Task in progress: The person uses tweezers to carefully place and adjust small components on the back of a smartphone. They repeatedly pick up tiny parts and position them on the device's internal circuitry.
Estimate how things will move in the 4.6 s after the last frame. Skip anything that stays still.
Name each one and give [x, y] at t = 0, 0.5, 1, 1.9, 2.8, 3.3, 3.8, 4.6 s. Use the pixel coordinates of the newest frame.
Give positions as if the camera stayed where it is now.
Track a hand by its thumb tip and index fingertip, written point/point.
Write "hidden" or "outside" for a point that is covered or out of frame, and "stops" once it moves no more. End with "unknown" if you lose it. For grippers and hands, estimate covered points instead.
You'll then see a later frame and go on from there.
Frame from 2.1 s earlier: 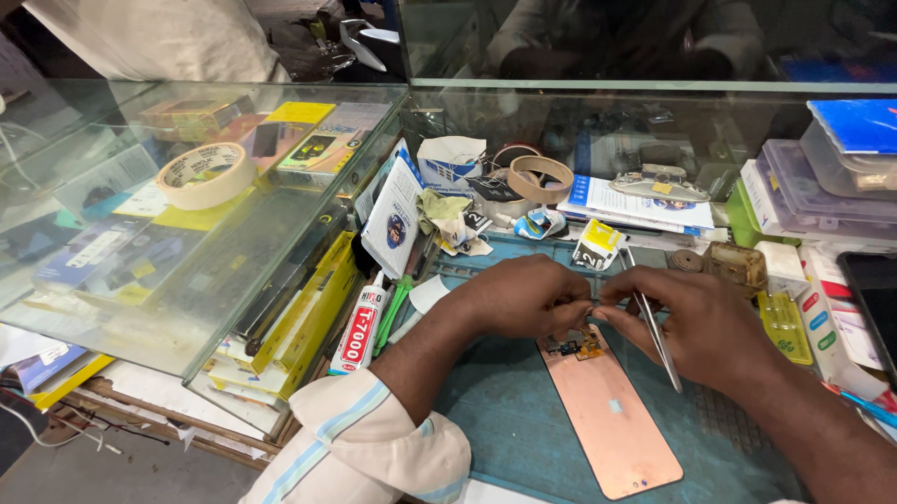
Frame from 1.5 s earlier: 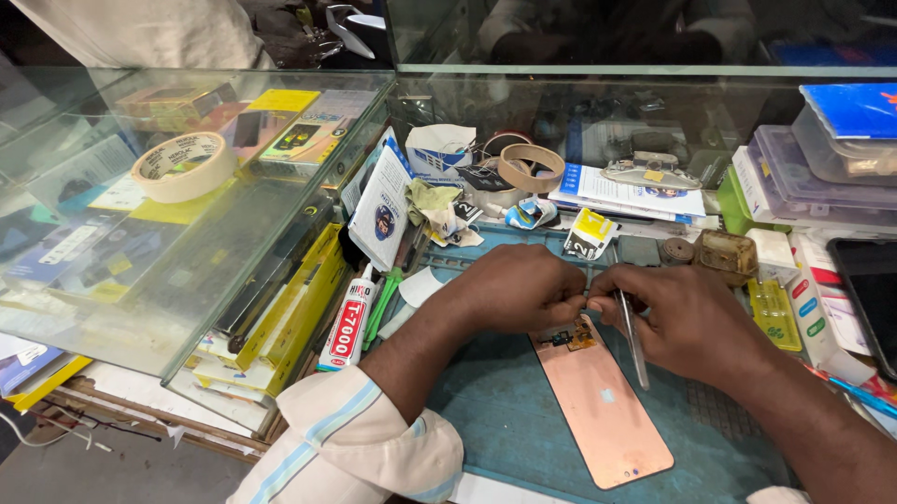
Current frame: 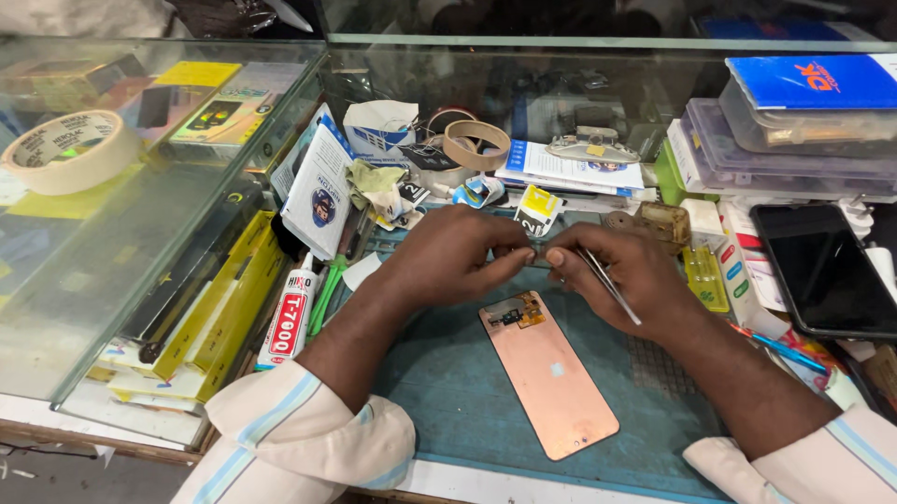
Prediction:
metal tweezers: [607, 283] [682, 228] [700, 202] [631, 262] [591, 301] [584, 303] [583, 289] [583, 290]
tiny strip of adhesive tape: [540, 252] [523, 253] [519, 251] [522, 257] [521, 262] [524, 283] [534, 270] [530, 261]
left hand: [524, 262]/[522, 254] [513, 259]/[512, 250] [512, 262]/[515, 253] [525, 258]/[523, 279] [495, 267]/[508, 260] [512, 287]/[514, 273] [527, 277]/[520, 270] [527, 265]/[526, 269]
right hand: [554, 261]/[552, 259] [694, 234]/[610, 213] [637, 171]/[701, 121] [675, 242]/[581, 285] [532, 296]/[530, 275] [525, 309]/[535, 277] [531, 298]/[541, 256] [529, 286]/[533, 247]

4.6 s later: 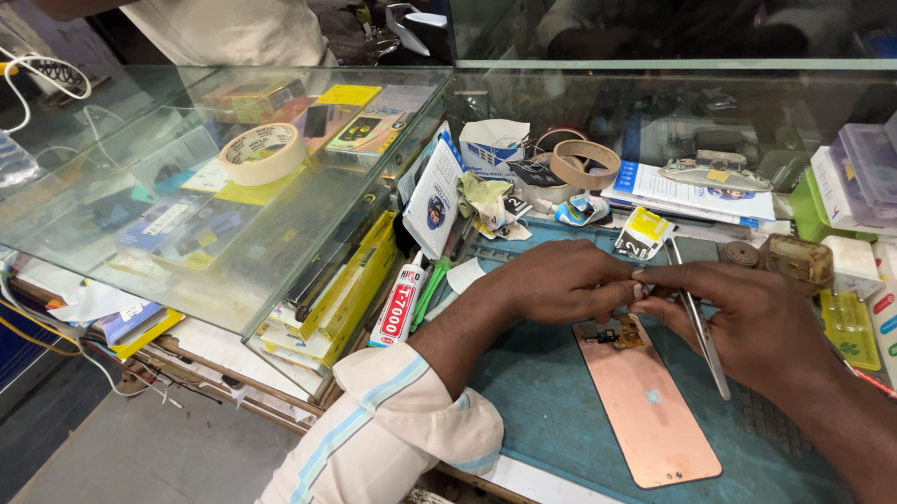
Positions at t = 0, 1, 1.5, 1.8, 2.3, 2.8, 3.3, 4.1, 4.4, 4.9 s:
metal tweezers: [699, 326] [686, 323] [683, 321] [679, 327] [680, 331] [684, 326] stops
left hand: [636, 292]/[633, 296] [618, 287]/[627, 264] [626, 297]/[625, 272] [621, 309]/[621, 280] [617, 305]/[624, 280] [626, 300]/[623, 282] [630, 298]/[625, 287] [628, 299]/[627, 283] stops
right hand: [637, 314]/[644, 275] [641, 318]/[638, 270] [644, 317]/[641, 280] [639, 325]/[633, 285] [639, 330]/[636, 291] [642, 321]/[643, 287] stops

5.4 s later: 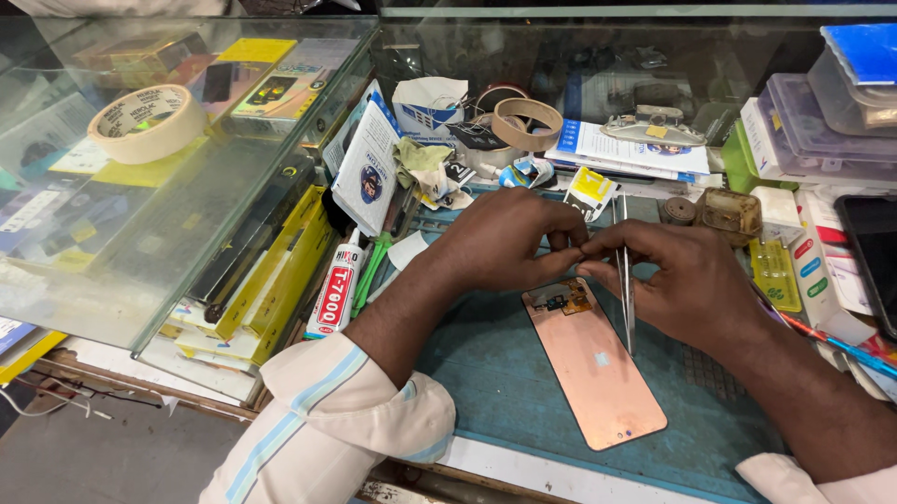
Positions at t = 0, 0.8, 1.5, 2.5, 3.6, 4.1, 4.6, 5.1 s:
metal tweezers: [625, 280] [634, 274] [630, 274] [633, 274] [633, 271] [635, 273] [642, 274] [634, 282]
tiny strip of adhesive tape: [580, 255] [585, 249] [586, 247] [587, 250] [591, 251] [592, 244] [592, 240] [583, 250]
right hand: [588, 278]/[591, 247] [592, 266]/[597, 240] [591, 270]/[603, 246] [585, 275]/[599, 251] [600, 259]/[603, 239] [597, 258]/[603, 236] [598, 249]/[609, 237] [593, 263]/[601, 250]

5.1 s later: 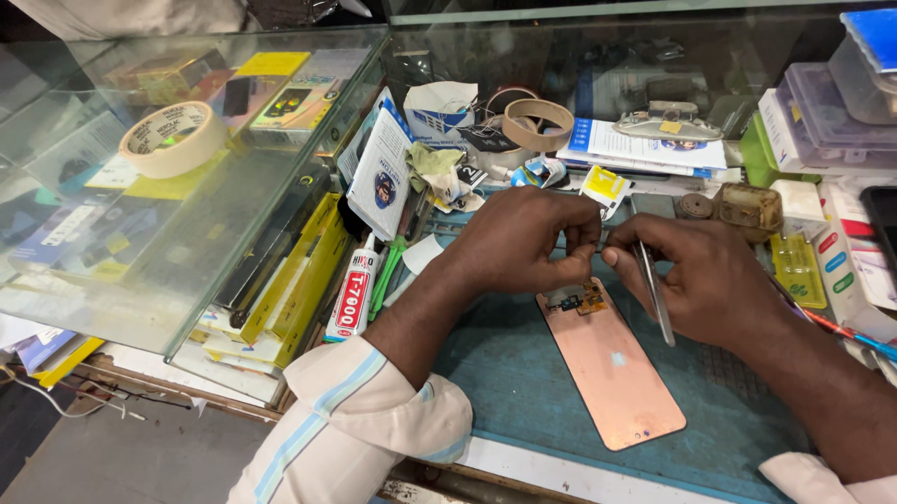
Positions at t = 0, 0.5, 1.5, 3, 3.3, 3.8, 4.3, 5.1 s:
metal tweezers: [652, 280] [651, 274] [652, 275] [644, 282] [643, 281] [644, 285] [646, 286] [680, 273]
left hand: [586, 269]/[583, 247] [602, 261]/[590, 247] [592, 246]/[578, 249] [585, 260]/[585, 253] [586, 274]/[594, 256] [579, 248]/[584, 226] [573, 247]/[577, 224] [579, 245]/[587, 229]

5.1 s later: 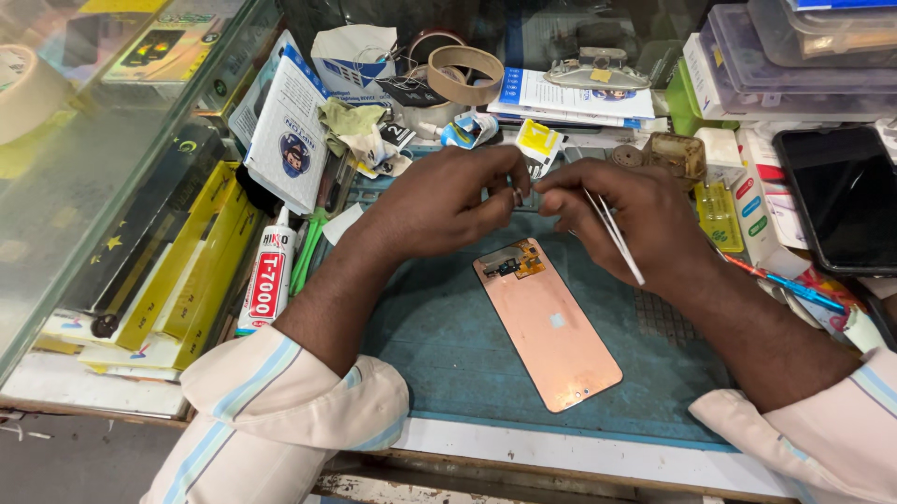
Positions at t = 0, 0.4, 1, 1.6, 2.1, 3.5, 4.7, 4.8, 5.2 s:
metal tweezers: [608, 224] [597, 232] [598, 238] [601, 234] [608, 235] [593, 235] [596, 258] [597, 262] [610, 245]
tiny strip of adhesive tape: [528, 203] [531, 208] [531, 206] [526, 204] [529, 204] [529, 202] [540, 239] [543, 243] [534, 243]
left hand: [510, 202]/[517, 185] [523, 207]/[514, 231] [524, 206]/[508, 231] [516, 211]/[501, 234] [521, 213]/[500, 239] [519, 211]/[515, 232] [481, 314]/[534, 236] [482, 313]/[535, 238] [483, 297]/[515, 242]
right hand: [550, 206]/[546, 192] [537, 228]/[540, 195] [547, 229]/[543, 199] [542, 223]/[539, 205] [548, 216]/[541, 195] [541, 219]/[535, 194] [551, 244]/[551, 232] [556, 260]/[551, 247] [555, 249]/[540, 236]

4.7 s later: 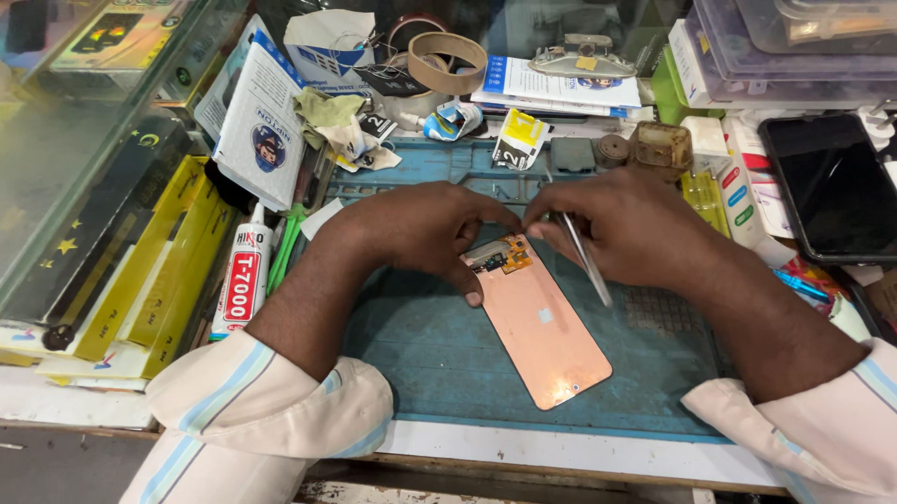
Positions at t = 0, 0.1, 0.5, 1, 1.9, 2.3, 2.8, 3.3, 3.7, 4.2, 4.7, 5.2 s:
metal tweezers: [582, 249] [582, 254] [595, 237] [586, 255] [596, 269] [584, 266] [601, 250] [609, 240] [604, 229] [599, 222] [607, 225] [604, 235]
left hand: [467, 309]/[520, 228] [468, 307]/[520, 230] [469, 291]/[500, 234] [468, 280]/[492, 242] [474, 276]/[500, 240] [486, 292]/[496, 243] [500, 272]/[503, 245] [498, 267]/[496, 255] [496, 256]/[495, 245] [489, 236]/[484, 226] [485, 232]/[484, 226] [492, 225]/[488, 225]
right hand: [536, 236]/[536, 224] [542, 253]/[536, 239] [541, 241]/[525, 229] [528, 275]/[508, 254] [550, 295]/[536, 275] [539, 291]/[535, 269] [551, 280]/[547, 259] [562, 265]/[559, 254] [554, 242]/[553, 237] [552, 227]/[545, 225] [553, 232]/[547, 229] [541, 247]/[529, 240]

